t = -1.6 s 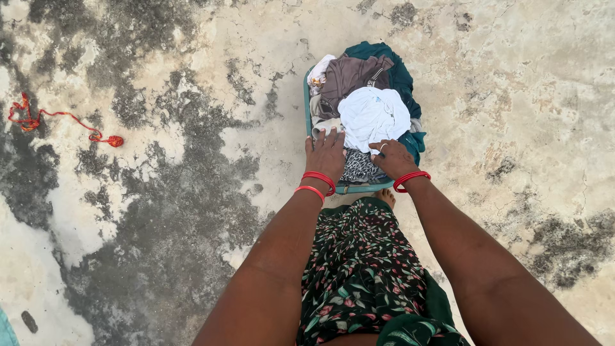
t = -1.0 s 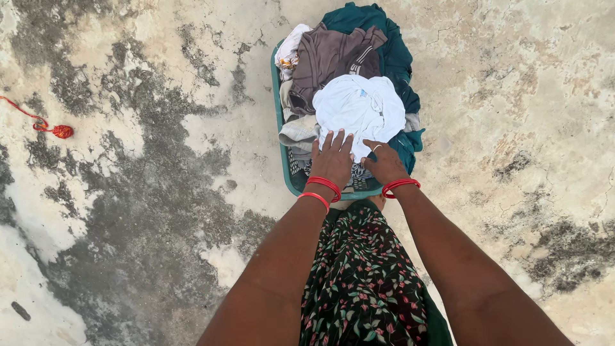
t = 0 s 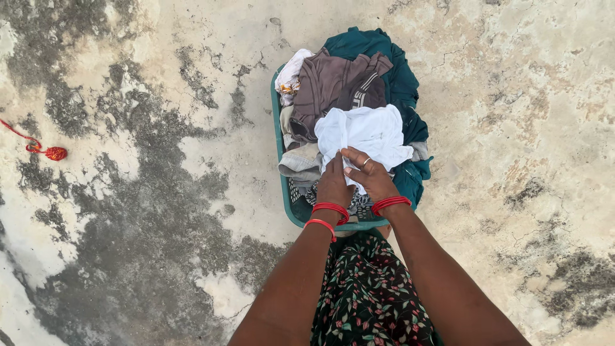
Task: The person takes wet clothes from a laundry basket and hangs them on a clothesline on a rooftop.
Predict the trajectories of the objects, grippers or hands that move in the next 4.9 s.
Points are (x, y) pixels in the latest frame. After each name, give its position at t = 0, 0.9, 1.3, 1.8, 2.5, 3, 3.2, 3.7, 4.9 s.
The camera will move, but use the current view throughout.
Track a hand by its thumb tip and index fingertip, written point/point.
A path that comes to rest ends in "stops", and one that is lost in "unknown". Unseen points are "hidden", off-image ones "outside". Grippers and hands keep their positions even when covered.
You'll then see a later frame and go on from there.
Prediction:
white undershirt: (362, 137) (314, 164) (278, 205) (175, 141) (199, 181) (114, 197) (73, 169) (112, 187) outside
left hand: (354, 189)/(337, 153) (211, 186)/(237, 160) (294, 254)/(207, 186) (91, 176)/(33, 188) outside outside outside (187, 202)/(83, 203) outside
right hand: (345, 171)/(342, 152) (331, 182)/(337, 169) (245, 216)/(246, 195) (206, 223)/(197, 138) (154, 58)/outside (132, 250)/(29, 136) (149, 209)/(110, 143) outside outside

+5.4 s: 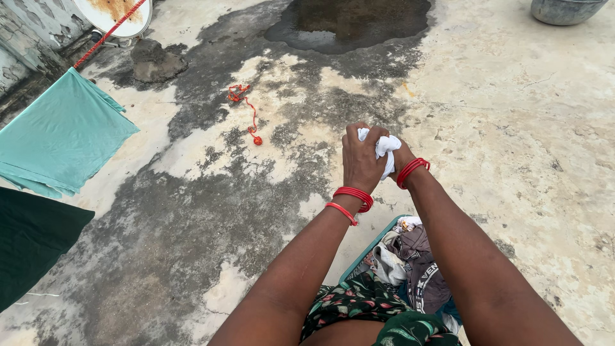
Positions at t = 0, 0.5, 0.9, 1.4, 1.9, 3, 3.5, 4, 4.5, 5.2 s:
white undershirt: (383, 150) (347, 147) (341, 158) (356, 181) (361, 165) (338, 161) (340, 170) (340, 196) (305, 164) (236, 166)
left hand: (383, 153)/(383, 134) (307, 129)/(323, 128) (302, 124)/(305, 122) (366, 129)/(375, 112) (343, 120)/(341, 106) (271, 114)/(278, 103) (314, 114)/(317, 110) (293, 162)/(289, 168) (252, 152)/(262, 156) (176, 162)/(180, 158)
right hand: (380, 135)/(370, 138) (384, 125)/(367, 135) (384, 135)/(379, 132) (368, 155)/(366, 147) (374, 128)/(373, 105) (364, 127)/(360, 127) (341, 156)/(339, 117) (371, 158)/(369, 152) (340, 129)/(337, 123) (270, 118)/(268, 110)

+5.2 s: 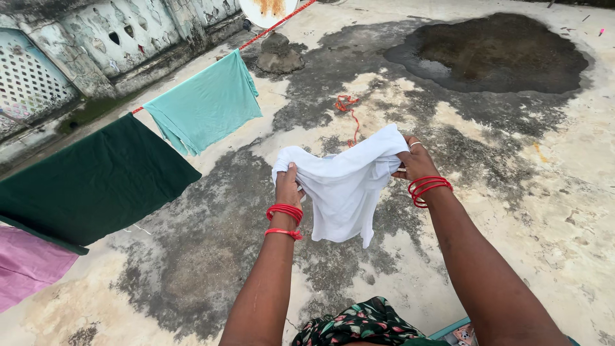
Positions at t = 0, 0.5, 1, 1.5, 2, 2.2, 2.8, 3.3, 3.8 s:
white undershirt: (343, 185) (316, 168) (305, 117) (299, 79) (289, 60) (282, 49) (272, 29) (271, 40) (278, 73)
left hand: (291, 164)/(295, 160) (288, 148)/(285, 140) (281, 102)/(277, 93) (281, 73)/(277, 65) (277, 53)/(273, 40) (273, 49)/(269, 36) (256, 29)/(247, 22) (268, 67)/(260, 63) (263, 76)/(258, 81)
right hand: (394, 150)/(393, 141) (357, 122)/(355, 115) (338, 76)/(335, 71) (325, 47)/(323, 42) (308, 34)/(308, 28) (306, 29)/(305, 24) outside (276, 12)/(274, 11) (289, 59)/(290, 57)

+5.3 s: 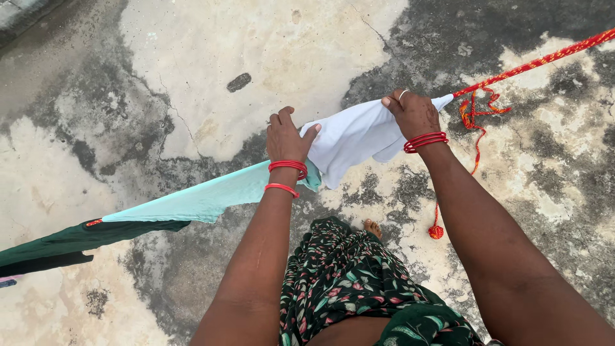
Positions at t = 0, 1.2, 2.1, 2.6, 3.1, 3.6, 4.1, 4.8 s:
white undershirt: (357, 135) (396, 147) (382, 145) (380, 138) (393, 141) (376, 134) (381, 134) (373, 105)
left hand: (316, 129)/(289, 112) (384, 134)/(372, 122) (378, 138)/(370, 127) (374, 134)/(366, 129) (373, 137)/(367, 128) (359, 140)/(355, 123) (329, 156)/(328, 127) (383, 200)/(388, 168)
right hand: (381, 103)/(392, 109) (441, 91)/(453, 94) (473, 73)/(473, 74) (427, 113)/(431, 119) (461, 93)/(462, 98) (422, 105)/(424, 102) (410, 122)/(425, 102) (435, 199)/(447, 181)

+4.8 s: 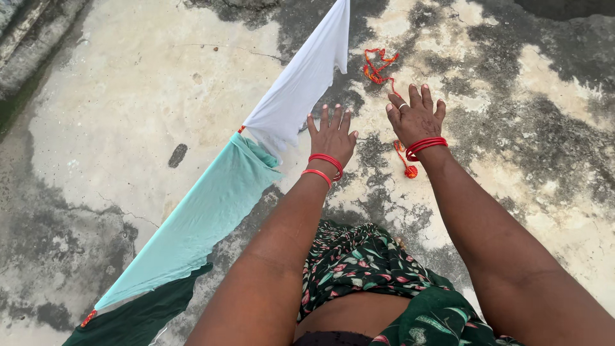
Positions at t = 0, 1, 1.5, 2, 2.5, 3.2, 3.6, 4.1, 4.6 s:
left hand: (356, 131)/(346, 109) (602, 320)/outside outside outside outside outside outside outside outside
right hand: (389, 108)/(391, 95) outside outside outside outside outside outside outside outside

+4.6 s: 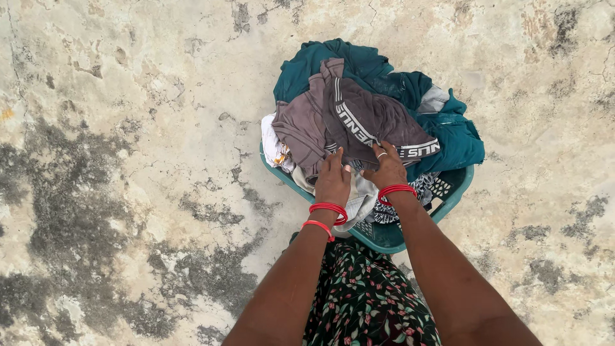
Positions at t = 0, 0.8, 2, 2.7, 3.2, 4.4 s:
mauve-brown underwear with lettered waistband: (365, 123) (336, 128) (296, 157) stops
dark teal garment: (399, 96) (399, 96) (388, 124) (381, 164) (377, 167) (369, 208)
left hand: (347, 168)/(340, 149) (298, 143)/(291, 137) (367, 161)/(356, 159) (399, 239)/(400, 217) (397, 240)/(408, 224) (397, 235)/(405, 241)
right hand: (361, 173)/(373, 143) (351, 167)/(379, 132) (397, 182)/(395, 179) (452, 202)/(436, 194) (465, 228)/(450, 208) (413, 237)/(418, 178)

